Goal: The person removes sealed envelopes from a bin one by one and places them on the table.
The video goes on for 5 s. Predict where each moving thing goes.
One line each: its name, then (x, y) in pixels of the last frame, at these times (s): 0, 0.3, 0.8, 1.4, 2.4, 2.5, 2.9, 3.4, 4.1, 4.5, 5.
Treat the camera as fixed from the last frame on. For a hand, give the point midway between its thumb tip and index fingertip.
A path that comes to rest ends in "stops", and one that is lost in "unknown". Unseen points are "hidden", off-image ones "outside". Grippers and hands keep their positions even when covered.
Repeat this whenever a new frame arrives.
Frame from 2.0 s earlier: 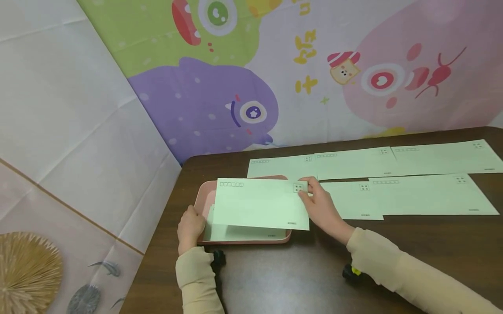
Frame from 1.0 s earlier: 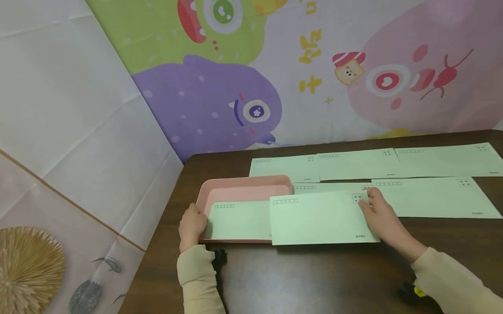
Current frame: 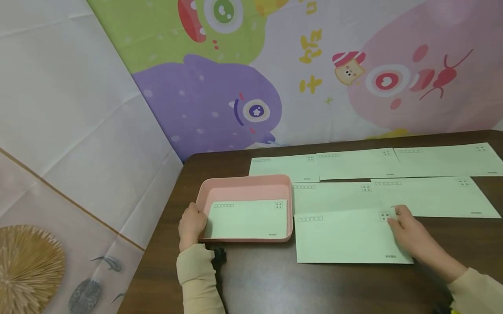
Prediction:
pale green envelope: (351, 236) (345, 242) stops
right hand: (379, 210) (375, 216) (372, 222) (372, 222) (329, 209) (321, 209) (284, 207) (275, 212) (274, 213) (274, 210) (277, 201)

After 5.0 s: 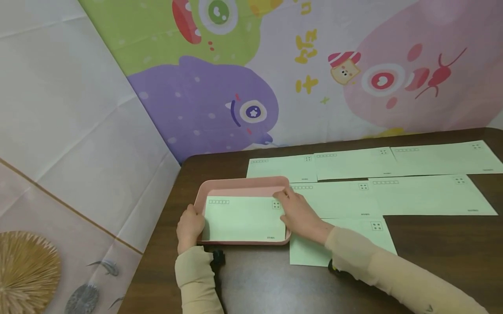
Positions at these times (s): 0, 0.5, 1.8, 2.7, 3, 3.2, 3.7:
pale green envelope: (244, 219) (244, 218) (244, 208) (270, 208) (278, 207) (282, 208) (307, 211)
right hand: (275, 202) (274, 201) (281, 207) (310, 200) (318, 200) (321, 199) (344, 194)

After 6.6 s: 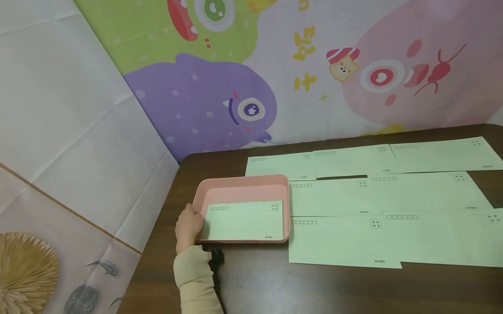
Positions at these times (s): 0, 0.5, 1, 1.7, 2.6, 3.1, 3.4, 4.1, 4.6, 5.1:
pale green envelope: (244, 221) (244, 221) (244, 221) (244, 221) (244, 221) (243, 221) (243, 219) (245, 215) (247, 209) (248, 206)

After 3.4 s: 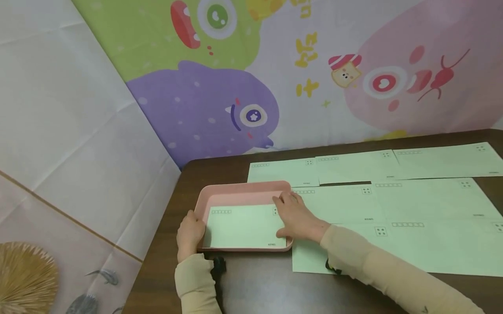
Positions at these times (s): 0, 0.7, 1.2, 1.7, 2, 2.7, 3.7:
pale green envelope: (245, 226) (247, 222) (250, 216) (251, 212) (251, 211) (252, 200) (299, 187)
right hand: (271, 212) (273, 207) (275, 199) (278, 194) (279, 195) (289, 192) (337, 191)

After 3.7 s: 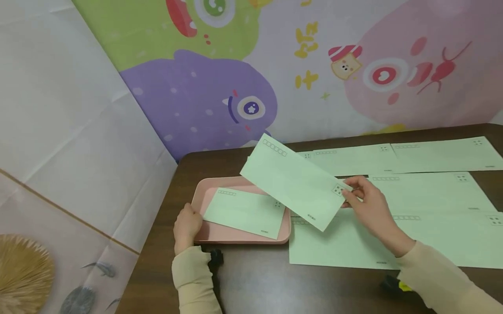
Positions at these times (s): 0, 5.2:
pale green envelope: (296, 181) (492, 181)
right hand: (335, 185) (441, 207)

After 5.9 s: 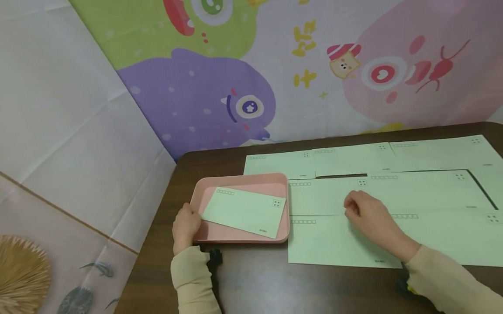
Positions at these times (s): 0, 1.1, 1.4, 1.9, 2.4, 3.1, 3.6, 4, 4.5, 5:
pale green envelope: (244, 212) (244, 212) (243, 212) (243, 209) (245, 207) (248, 199) (271, 205) (309, 231) (343, 275) hidden
right hand: (339, 205) (270, 205) (271, 208) (270, 206) (271, 199) (281, 188) (311, 187) (345, 209) (375, 245) unknown

